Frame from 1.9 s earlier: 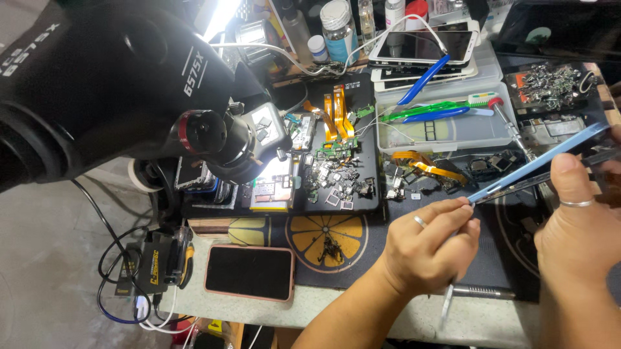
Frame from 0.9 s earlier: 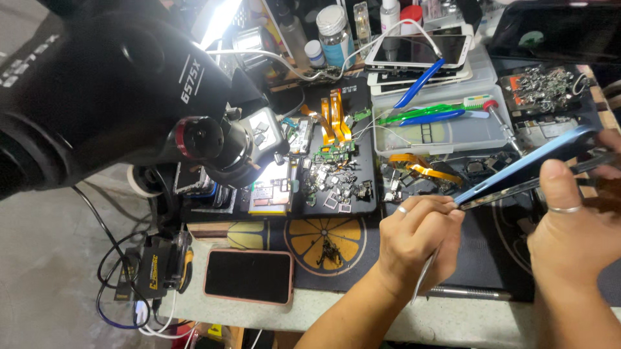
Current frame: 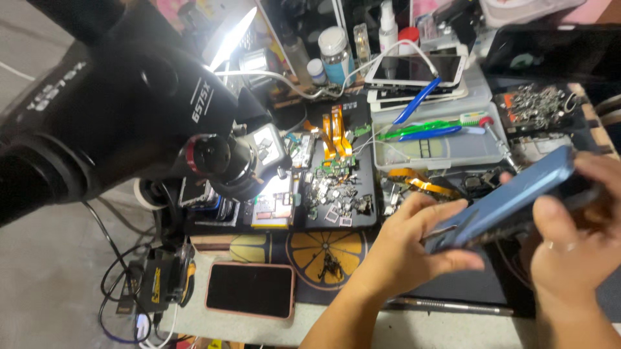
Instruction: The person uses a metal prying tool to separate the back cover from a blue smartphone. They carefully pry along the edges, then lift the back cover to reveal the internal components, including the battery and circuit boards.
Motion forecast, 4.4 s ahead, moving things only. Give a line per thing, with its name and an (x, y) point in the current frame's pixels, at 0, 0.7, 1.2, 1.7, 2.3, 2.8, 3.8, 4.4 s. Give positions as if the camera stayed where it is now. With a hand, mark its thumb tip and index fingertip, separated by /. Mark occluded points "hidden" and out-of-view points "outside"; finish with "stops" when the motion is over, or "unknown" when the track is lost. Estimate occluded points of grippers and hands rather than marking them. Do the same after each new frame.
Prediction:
blue phone back cover: (509, 201) (506, 207) (463, 188) (528, 169) (521, 174) (518, 175) (519, 212) (425, 196)
black smartphone body with battery: (522, 221) (523, 233) (487, 190) (528, 187) (519, 193) (514, 192) hidden (437, 202)
thin metal pry tool: (439, 233) (448, 206) (418, 200) (368, 219) (389, 260) (418, 276) (368, 243) (384, 226)
left hand: (478, 269)/(461, 208) (482, 288)/(460, 205) (473, 262)/(447, 192) (364, 204)/(401, 204) (427, 217)/(428, 212) (449, 233)/(447, 230) (404, 203)/(414, 199) (416, 233)/(436, 207)
right hand: (532, 198)/(564, 170) (532, 215)/(546, 190) (458, 228)/(460, 183) (537, 178)/(537, 170) (523, 178)/(552, 150) (516, 183)/(539, 163) (464, 233)/(531, 171) (442, 235)/(418, 221)

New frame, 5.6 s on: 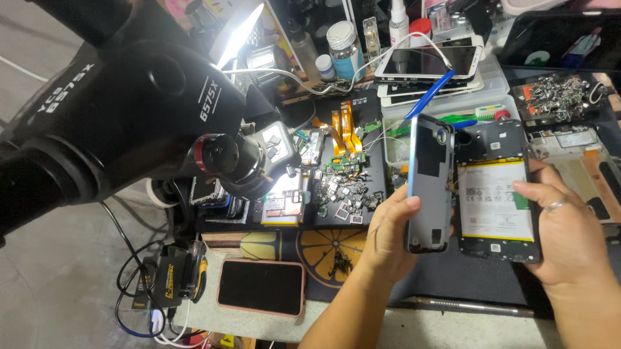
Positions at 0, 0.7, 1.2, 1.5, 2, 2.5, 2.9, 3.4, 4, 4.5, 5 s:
blue phone back cover: (431, 184) (426, 187) (425, 190) (427, 192) (428, 193) (425, 189) (428, 188) (433, 185) (434, 188) (491, 171) (521, 222)
black smartphone body with battery: (496, 191) (504, 187) (510, 188) (510, 191) (508, 194) (503, 190) (504, 189) (498, 191) (496, 193) (548, 191) (580, 250)
thin metal pry tool: (376, 236) (362, 231) (360, 232) (361, 232) (361, 227) (374, 223) (378, 223) (378, 215) (382, 218) (354, 226) (428, 324)
left hand: (413, 200)/(440, 187) (404, 204)/(430, 184) (406, 214)/(429, 190) (404, 208)/(430, 190) (405, 201)/(428, 194) (420, 223)/(430, 193) (424, 220)/(431, 194) (423, 208)/(429, 185) (422, 207)/(431, 189) (392, 195)/(394, 191) (475, 332)/(456, 297)
right hand: (522, 186)/(508, 165) (533, 192)/(526, 158) (538, 193)/(531, 167) (536, 194)/(526, 164) (534, 199)/(520, 168) (520, 198)/(526, 159) (517, 194)/(519, 154) (516, 193)/(512, 158) (468, 215)/(514, 152) (523, 227)/(528, 195) (557, 282)/(570, 242)

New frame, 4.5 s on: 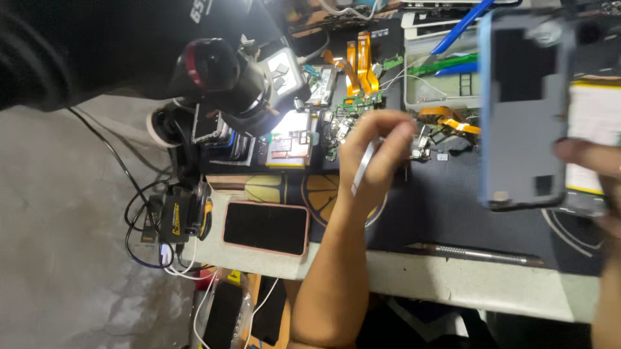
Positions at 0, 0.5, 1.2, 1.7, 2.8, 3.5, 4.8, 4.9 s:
blue phone back cover: (524, 111) (546, 170) (430, 158) (456, 171) (469, 165) stops
black smartphone body with battery: (592, 131) (619, 200) (453, 214) (468, 220) stops
thin metal pry tool: (363, 167) (438, 267) (331, 217) (358, 202) (376, 184) (319, 221) hidden hidden
left hand: (408, 132)/(411, 129) (486, 275)/(469, 240) (378, 203)/(380, 183) (399, 199)/(401, 184) (405, 167)/(394, 143) (355, 180)/(361, 170) (581, 85)/(598, 79) (603, 60)/outside
right hand: (548, 177)/(561, 142) (574, 235)/(600, 194) (532, 225)/(513, 231) (498, 253)/(551, 173) (550, 195)/(563, 172) (564, 223)/(573, 224) (552, 232)/(569, 249) (550, 231)/(564, 248)

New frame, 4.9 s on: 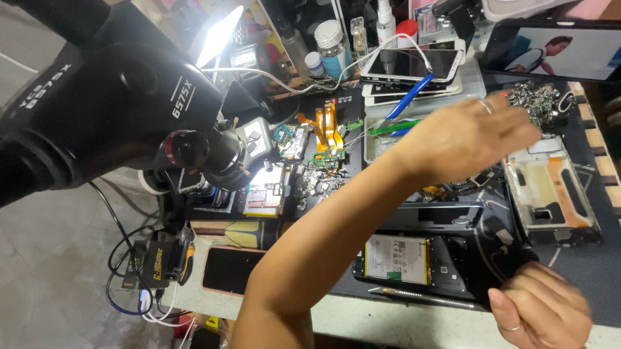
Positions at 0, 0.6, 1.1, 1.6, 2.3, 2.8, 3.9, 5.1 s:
metal screwdriver with red cap: hidden (430, 252) (440, 262) (430, 240) (444, 247) (445, 245) (464, 259) (457, 246)
left hand: (507, 142)/(533, 131) (437, 268)/(434, 247) (438, 276)/(444, 262) (420, 248)/(416, 228) (442, 253)/(432, 228) (442, 252)/(432, 228) (470, 278)/(449, 241) (466, 275)/(435, 224)
right hand: (491, 282)/(506, 298) (478, 270)/(497, 234) (464, 271)/(474, 245) (466, 273)/(478, 250) (480, 263)/(487, 259) (481, 265)/(491, 262) (482, 267)/(479, 266) (484, 265)/(482, 267)

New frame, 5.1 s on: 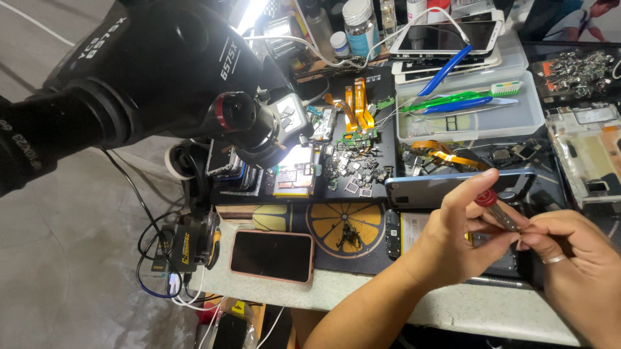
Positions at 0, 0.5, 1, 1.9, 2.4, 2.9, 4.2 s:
metal screwdriver with red cap: (501, 214) (481, 205) (481, 208) (452, 206) (429, 181) (450, 193) (434, 175)
left hand: (515, 241)/(486, 186) (519, 229)/(459, 180) (521, 231)/(457, 182) (486, 208)/(421, 191) (467, 192)/(392, 159) (486, 206)/(424, 166) (470, 193)/(401, 149)
right hand: (529, 234)/(526, 236) (529, 225)/(530, 228) (533, 225)/(537, 224) (596, 66)/(589, 64) (578, 121)/(566, 128) (495, 213)/(503, 195) (506, 197)/(503, 188)

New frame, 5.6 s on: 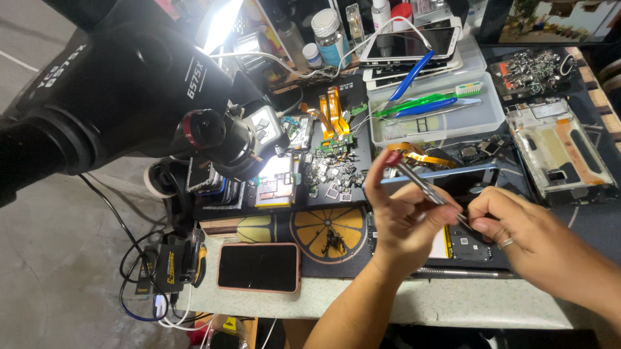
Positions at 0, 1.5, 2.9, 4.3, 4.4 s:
blue phone back cover: (441, 182) (441, 182) (441, 182) (434, 201) (432, 210)
black smartphone body with battery: (439, 240) (439, 240) (439, 240) (427, 262) (428, 263)
metal screwdriver with red cap: (424, 187) (415, 202) (431, 207) (409, 209) (391, 208)
metal craft knife: (458, 273) (458, 273) (490, 284) hidden hidden
left hand: (454, 210)/(392, 153) (427, 208)/(399, 190) (444, 213)/(420, 188) (417, 208)/(394, 187) (404, 212)/(371, 190)
right hand: (473, 225)/(479, 222) (469, 278)/(476, 209) (513, 306)/(501, 294) (465, 292)/(457, 225) (466, 293)/(457, 223)

